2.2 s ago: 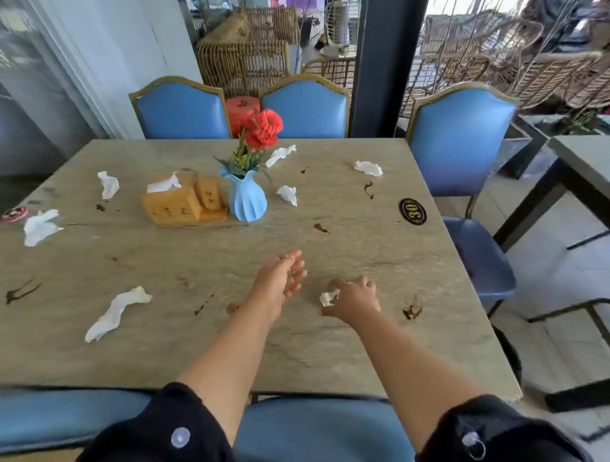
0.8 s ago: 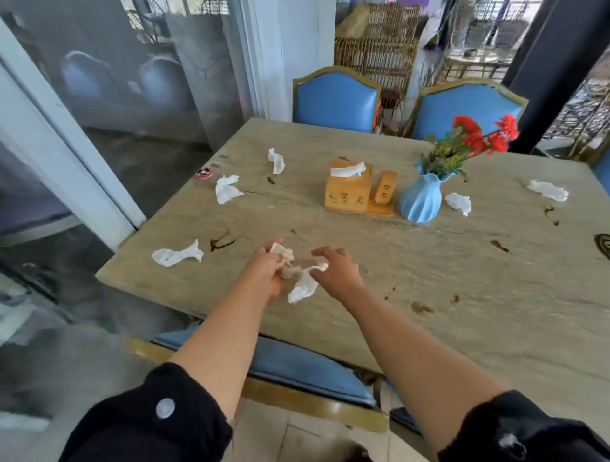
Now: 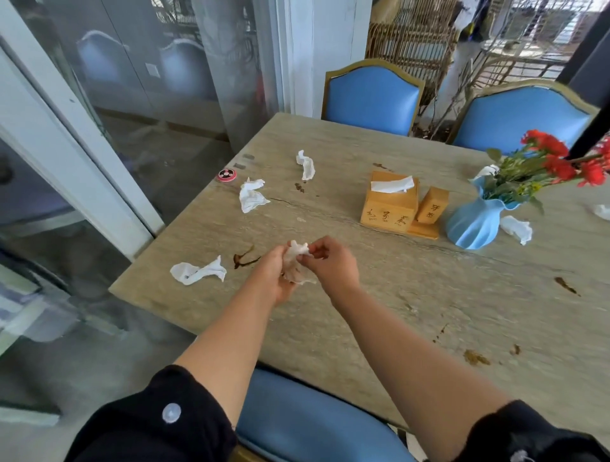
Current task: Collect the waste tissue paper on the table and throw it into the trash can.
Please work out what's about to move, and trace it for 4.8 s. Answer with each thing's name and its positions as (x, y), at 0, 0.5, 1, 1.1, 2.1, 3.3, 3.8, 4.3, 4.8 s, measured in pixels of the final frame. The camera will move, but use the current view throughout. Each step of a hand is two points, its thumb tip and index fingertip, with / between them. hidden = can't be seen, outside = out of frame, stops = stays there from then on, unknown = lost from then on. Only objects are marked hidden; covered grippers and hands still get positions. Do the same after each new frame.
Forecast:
crumpled white tissue: (292, 267) (210, 240) (174, 244) (178, 242) (231, 182) (283, 155) (294, 161) (322, 193) (450, 302)
twisted white tissue: (199, 271) (199, 271) (174, 272) (177, 262) hidden hidden hidden hidden hidden
twisted white tissue: (306, 165) (306, 165) (306, 165) (306, 165) (306, 165) (300, 153) (310, 141) (331, 185) hidden
left hand: (296, 242)/(308, 248) (209, 234)/(212, 227) (172, 238)/(178, 227) (176, 238)/(182, 225) (232, 176)/(237, 168) (284, 147)/(287, 140) (296, 151)/(301, 141) (329, 172)/(342, 176) (457, 306)/(484, 282)
right hand: (297, 257)/(308, 252) (233, 256)/(230, 249) (194, 278)/(191, 277) (202, 268)/(197, 266) (250, 203)/(245, 185) (304, 167)/(299, 160) (316, 144)/(316, 139) (327, 195)/(341, 190) (483, 346)/(499, 335)

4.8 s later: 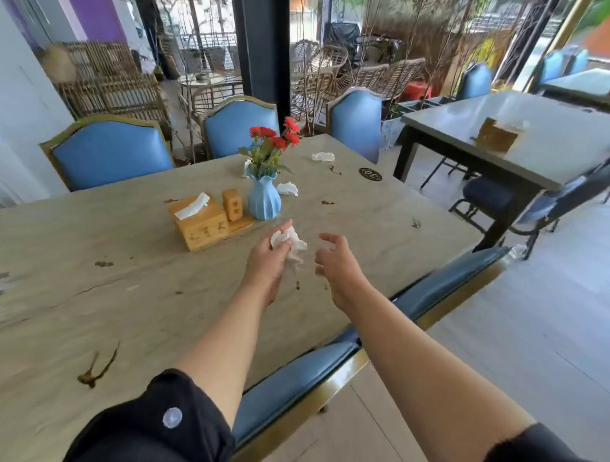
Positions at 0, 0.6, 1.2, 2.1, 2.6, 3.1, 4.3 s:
crumpled white tissue: (287, 242) (408, 181) (458, 170) (397, 154) (351, 146) (345, 143) (459, 170)
left hand: (292, 241)/(293, 218) (402, 183)/(399, 170) (437, 148)/(433, 144) (355, 176)/(346, 170) (302, 187)/(295, 176) (301, 183)/(302, 184) (437, 184)/(439, 179)
right hand: (317, 250)/(319, 240) (413, 179)/(379, 185) (447, 160)/(434, 167) (364, 163)/(362, 166) (323, 160)/(319, 161) (319, 156)/(314, 158) (435, 176)/(438, 181)

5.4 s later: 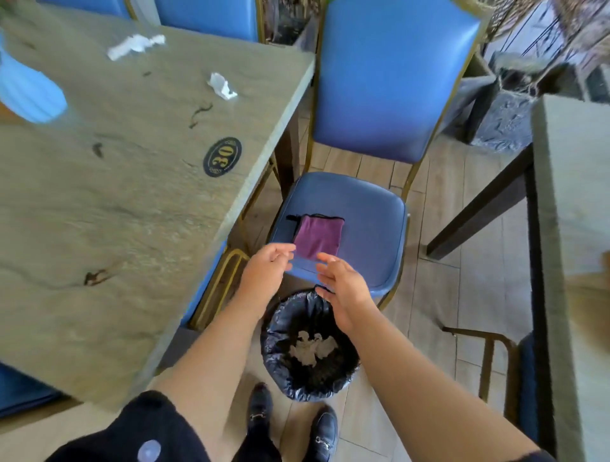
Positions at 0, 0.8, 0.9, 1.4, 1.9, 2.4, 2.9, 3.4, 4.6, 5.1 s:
long twisted white tissue: (135, 45) (135, 45) (135, 45) (135, 34) (143, 23) (215, 33) (244, 66) (283, 125) (304, 338) hidden
crumpled white tissue: (222, 86) (222, 86) (222, 86) (222, 86) (222, 86) (222, 86) (227, 83) (283, 122) hidden hidden
left hand: (284, 253)/(297, 248) (118, 54)/(126, 43) (109, 44)/(120, 38) (113, 48)/(123, 40) (129, 20)/(127, 8) (194, 50)/(199, 39) (227, 79)/(225, 77) (276, 120)/(278, 121) (289, 326)/(298, 321) (215, 262)/(224, 245)
right hand: (328, 262)/(315, 255) (167, 57)/(151, 50) (154, 46)/(140, 36) (148, 32)/(137, 25) outside/(136, 6) (209, 24)/(209, 27) (245, 58)/(240, 47) (283, 113)/(277, 111) (317, 317)/(311, 314) (259, 241)/(245, 235)

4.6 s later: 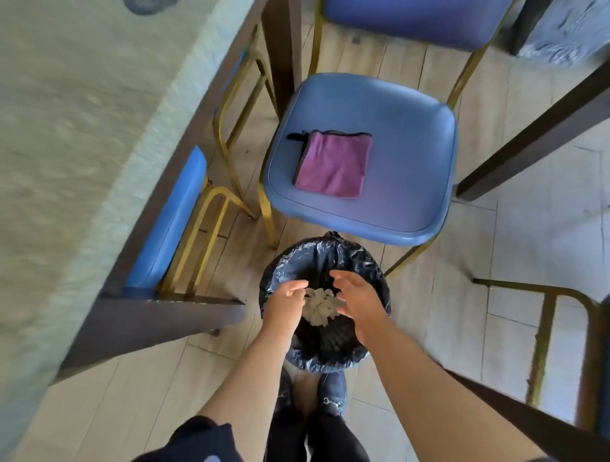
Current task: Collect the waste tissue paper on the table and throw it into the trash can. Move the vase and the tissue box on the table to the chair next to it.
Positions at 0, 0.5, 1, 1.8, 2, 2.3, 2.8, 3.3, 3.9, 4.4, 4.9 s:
blue vase with red flowers: outside outside outside outside outside outside outside (368, 42) (359, 49) stops
left hand: (299, 290)/(312, 283) (126, 164)/(149, 123) outside outside outside outside outside (339, 74)/(344, 54) (333, 96)/(338, 78) outside unknown
right hand: (338, 277)/(329, 272) (236, 108)/(198, 91) outside outside outside outside outside (367, 73)/(384, 34) (367, 108)/(387, 73) (170, 31)/outside unknown

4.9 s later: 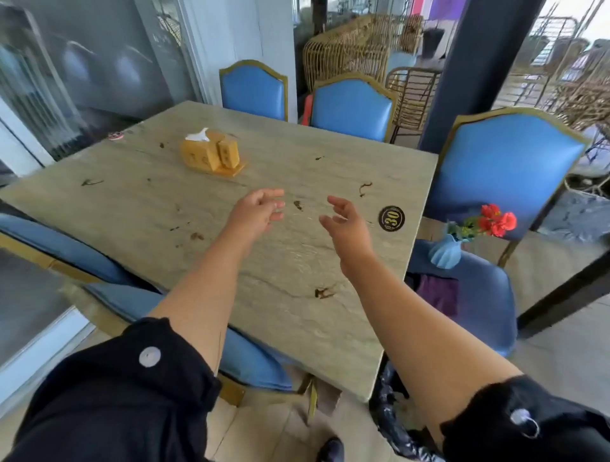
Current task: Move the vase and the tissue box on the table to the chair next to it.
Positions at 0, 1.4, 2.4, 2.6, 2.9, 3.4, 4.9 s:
wooden tissue box: (208, 152) (204, 150) (276, 163) (333, 195) (429, 241) (506, 256) (493, 295)
left hand: (275, 203)/(286, 193) (183, 137)/(183, 141) (252, 149)/(251, 148) (310, 180)/(306, 177) (404, 217)/(397, 218) (494, 246)/(485, 243) (484, 298)/(474, 292)
right hand: (323, 214)/(328, 198) (196, 148)/(215, 144) (274, 168)/(299, 162) (334, 205)/(359, 195) (438, 258)/(461, 245) (534, 266)/(549, 261) (516, 295)/(522, 285)

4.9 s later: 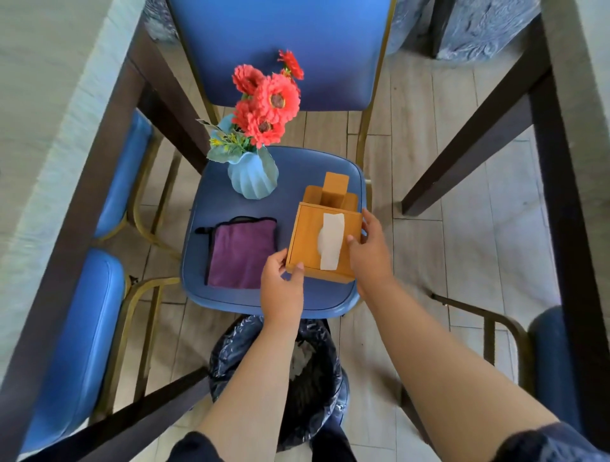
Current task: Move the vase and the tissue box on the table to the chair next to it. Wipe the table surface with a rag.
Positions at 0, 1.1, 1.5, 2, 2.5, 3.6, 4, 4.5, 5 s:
purple rag: (240, 253) (242, 250) (184, 335) outside outside outside outside outside outside
left hand: (300, 260)/(289, 249) (243, 271)/(250, 267) (128, 314)/(147, 305) unknown
right hand: (353, 233)/(365, 208) (287, 299)/(276, 281) (207, 320)/(207, 289) outside outside outside outside outside outside

